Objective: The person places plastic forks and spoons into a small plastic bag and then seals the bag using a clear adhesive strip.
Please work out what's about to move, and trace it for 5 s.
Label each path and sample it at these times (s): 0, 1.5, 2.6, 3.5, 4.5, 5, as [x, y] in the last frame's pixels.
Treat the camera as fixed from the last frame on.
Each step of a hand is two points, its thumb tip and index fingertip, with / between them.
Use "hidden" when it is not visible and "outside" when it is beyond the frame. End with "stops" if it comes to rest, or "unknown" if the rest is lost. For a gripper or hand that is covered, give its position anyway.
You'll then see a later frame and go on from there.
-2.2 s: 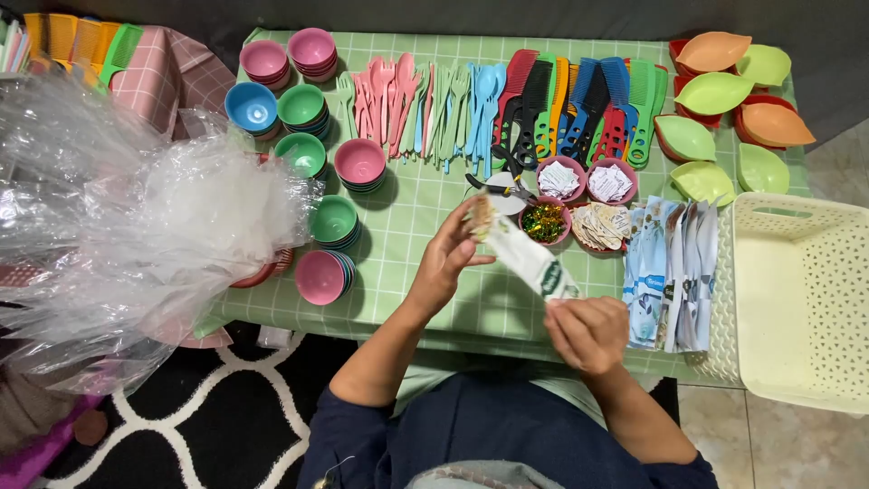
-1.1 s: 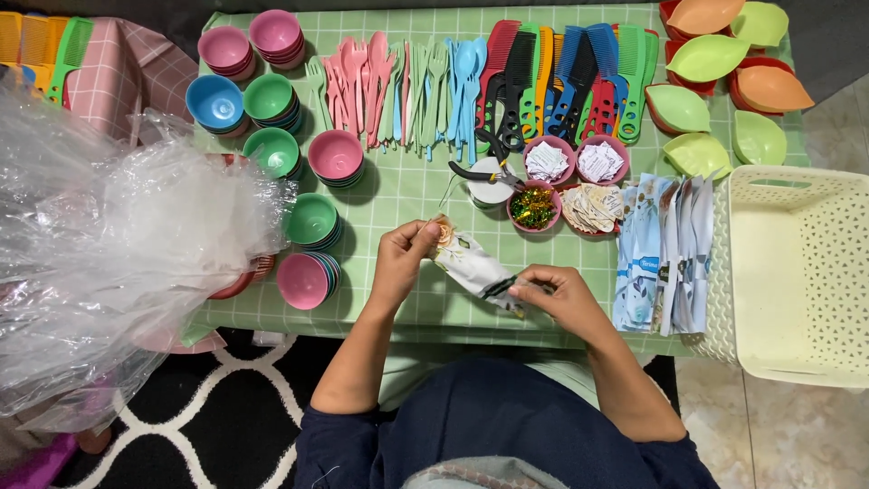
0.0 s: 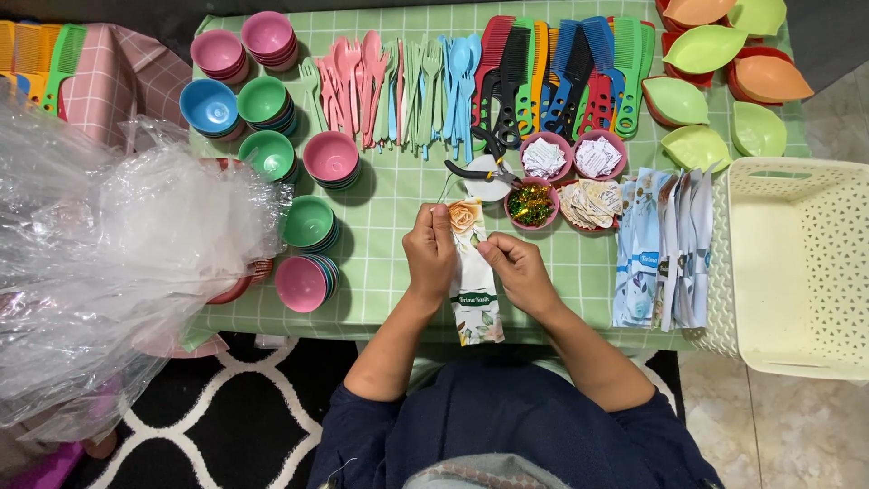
floral paper cutlery card: [472, 273] [473, 237] [480, 237] [479, 266] stops
left hand: [439, 207]/[452, 222] [444, 231]/[454, 246] [462, 267]/[464, 282] [429, 262]/[411, 270] [445, 279]/[417, 244] [220, 419]/[202, 412]
right hand: [481, 240]/[484, 264] [492, 232]/[498, 262] [495, 245]/[505, 272] [521, 262]/[515, 257] [516, 283]/[522, 258] [520, 285]/[524, 255]

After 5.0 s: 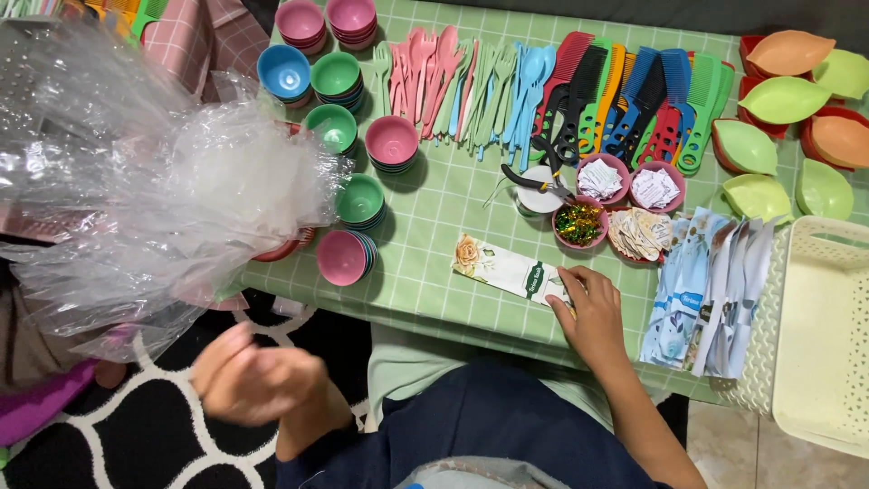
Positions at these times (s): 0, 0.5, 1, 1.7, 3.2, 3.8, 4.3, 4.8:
floral paper cutlery card: [511, 272] [511, 272] [511, 272] [511, 272] [511, 272] [518, 269] [550, 234] [475, 257]
small clear plastic bag: hidden hidden hidden [184, 318] [172, 373] [432, 267] [469, 258] [462, 256]
left hand: [263, 366]/[246, 356] [107, 365]/[76, 340] [127, 306]/[115, 302] [156, 332]/[125, 320] outside [402, 211]/[387, 204] [442, 203]/[430, 185] [496, 264]/[479, 226]
right hand: [551, 299]/[560, 270] [549, 298]/[560, 268] [547, 299]/[557, 269] [548, 298]/[557, 268] [550, 300]/[559, 270] [560, 291]/[567, 275] [581, 279]/[586, 272] [503, 285]/[503, 279]

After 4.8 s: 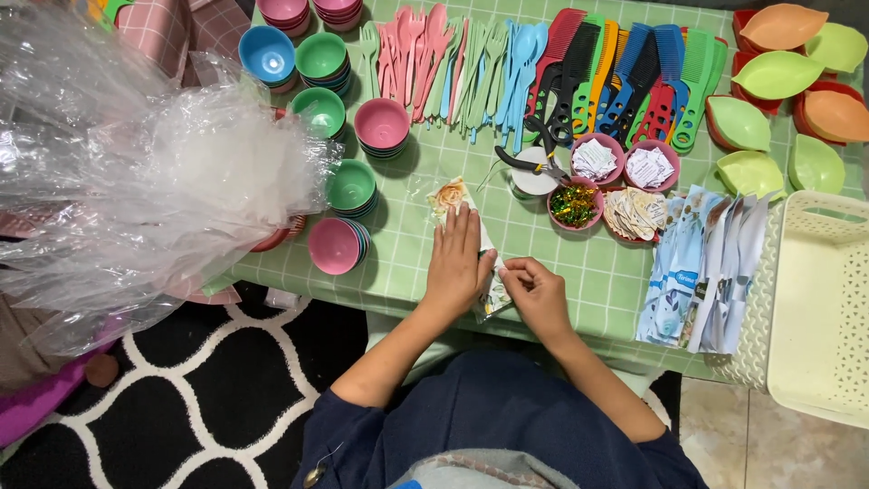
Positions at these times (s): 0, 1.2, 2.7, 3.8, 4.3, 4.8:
floral paper cutlery card: [471, 244] [472, 243] [469, 233] [465, 241] [460, 205] [453, 198]
left hand: [494, 251]/[475, 213] [478, 232]/[461, 192] [458, 245]/[456, 250] [454, 232]/[445, 245] [453, 196]/[459, 196] [441, 184]/[449, 184]
right hand: [501, 272]/[501, 266] [504, 274]/[499, 262] [486, 235]/[484, 237] [474, 229]/[475, 238] [492, 169]/[494, 164] [500, 77]/[509, 84]

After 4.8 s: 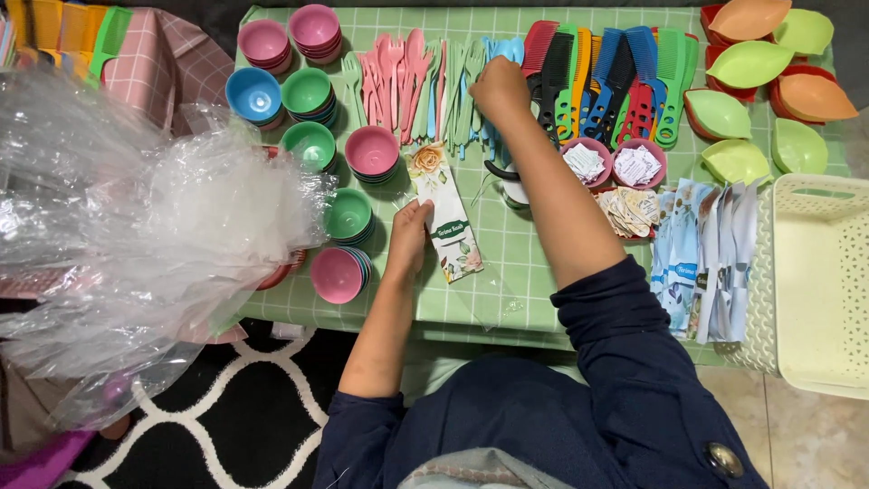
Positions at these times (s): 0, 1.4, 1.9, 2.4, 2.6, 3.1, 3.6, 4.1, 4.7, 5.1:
green plastic fork: hidden hidden [464, 91] [455, 92] [463, 78] [441, 156] [440, 181] [437, 175] [439, 176] [445, 179]
green plastic spoon: hidden hidden hidden hidden hidden [465, 89] [465, 89] [465, 89] [462, 81] [494, 118]
left hand: [432, 202]/[440, 201] [425, 202]/[434, 199] [426, 202]/[433, 201] [426, 202]/[434, 198] [423, 202]/[423, 198] [428, 200]/[433, 203] [438, 195]/[438, 190] [441, 209]/[437, 188] [441, 210]/[438, 190] [452, 208]/[444, 191]
right hand: [478, 91]/[487, 97] [432, 100]/[444, 85] [488, 75]/[489, 66] [465, 75]/[484, 82] [462, 67]/[476, 53] [444, 154]/[441, 151] [440, 176]/[437, 174] [477, 92]/[482, 87] [461, 84]/[478, 90] [487, 141]/[495, 118]

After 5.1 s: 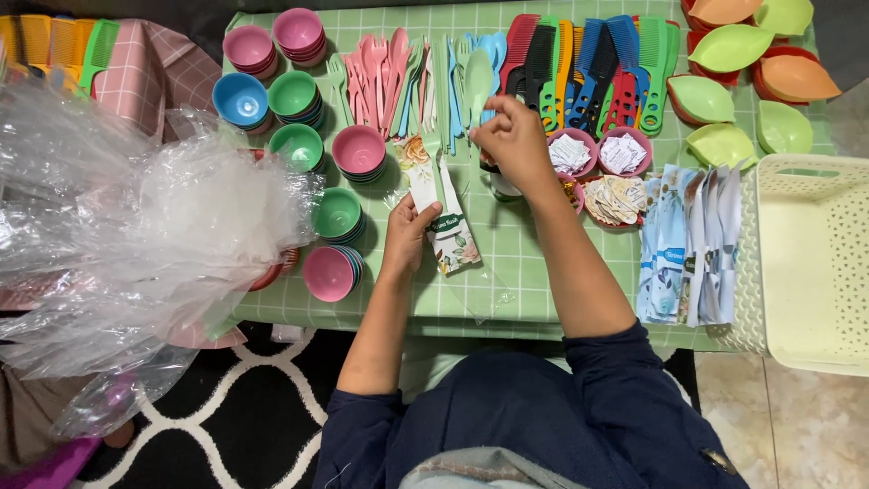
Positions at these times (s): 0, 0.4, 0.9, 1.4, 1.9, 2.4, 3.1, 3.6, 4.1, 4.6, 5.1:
floral paper cutlery card: [439, 205] [475, 221] [475, 224] [473, 232] [464, 233] [462, 228] [465, 226] [464, 226] [464, 235] stops
green plastic fork: [437, 174] [483, 194] [482, 198] [483, 208] [474, 205] [476, 194] [477, 188] [477, 196] [475, 206] stops
green plastic spoon: [477, 106] [554, 134] [502, 179] [502, 189] [489, 195] [486, 196] [488, 191] [485, 198] [484, 206] stops
left hand: [444, 202]/[436, 186] [482, 224]/[475, 203] [483, 230]/[477, 209] [482, 236]/[480, 214] [452, 223]/[465, 217] [450, 210]/[460, 200] [454, 266]/[467, 235] [457, 261]/[463, 231] [443, 267]/[458, 243] [445, 251]/[457, 243] [446, 254]/[459, 244]
right hand: [475, 133]/[482, 110] [541, 141]/[550, 134] [493, 194]/[500, 185] [493, 169]/[496, 143] [494, 158]/[485, 141] [493, 138]/[475, 142] [501, 130]/[480, 135] [490, 152]/[476, 150] [490, 165]/[478, 160] stops

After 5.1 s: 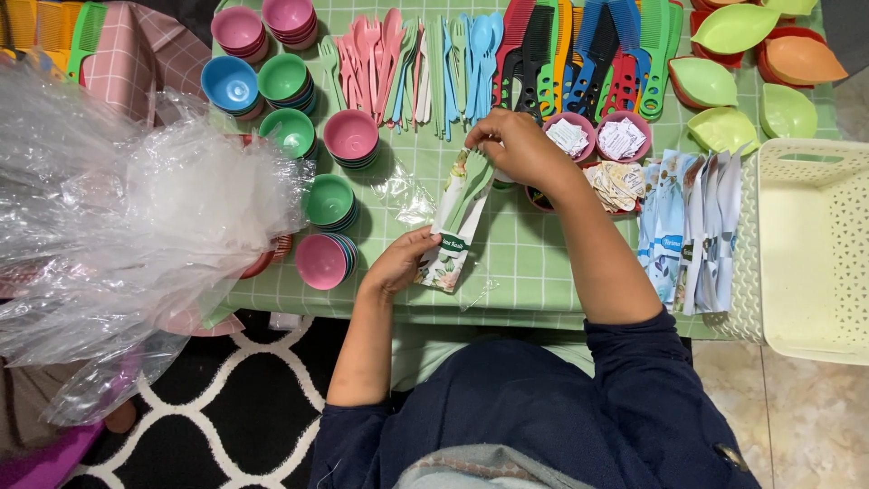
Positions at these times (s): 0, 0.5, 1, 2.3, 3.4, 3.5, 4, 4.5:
floral paper cutlery card: [455, 221] [451, 214] [442, 206] [450, 216] [440, 188] [440, 187] [436, 196] [500, 231]
green plastic fork: [464, 194] [455, 217] [446, 213] [454, 214] [443, 191] [443, 191] [438, 198] [502, 234]
green plastic spoon: [470, 194] [459, 216] [451, 211] [457, 209] [448, 188] [448, 189] [443, 196] [504, 231]
left hand: [439, 241]/[453, 231] [444, 217]/[453, 200] [442, 195]/[447, 185] [443, 210]/[455, 197] [440, 181]/[441, 166] [441, 182]/[441, 165] [441, 193]/[440, 183] [459, 244]/[430, 208]
right hand: [485, 145]/[469, 148] [474, 159]/[455, 170] [471, 169]/[456, 145] [469, 142]/[461, 138] [457, 255]/[457, 226] [457, 255]/[455, 226] [450, 253]/[471, 215] [536, 260]/[528, 232]

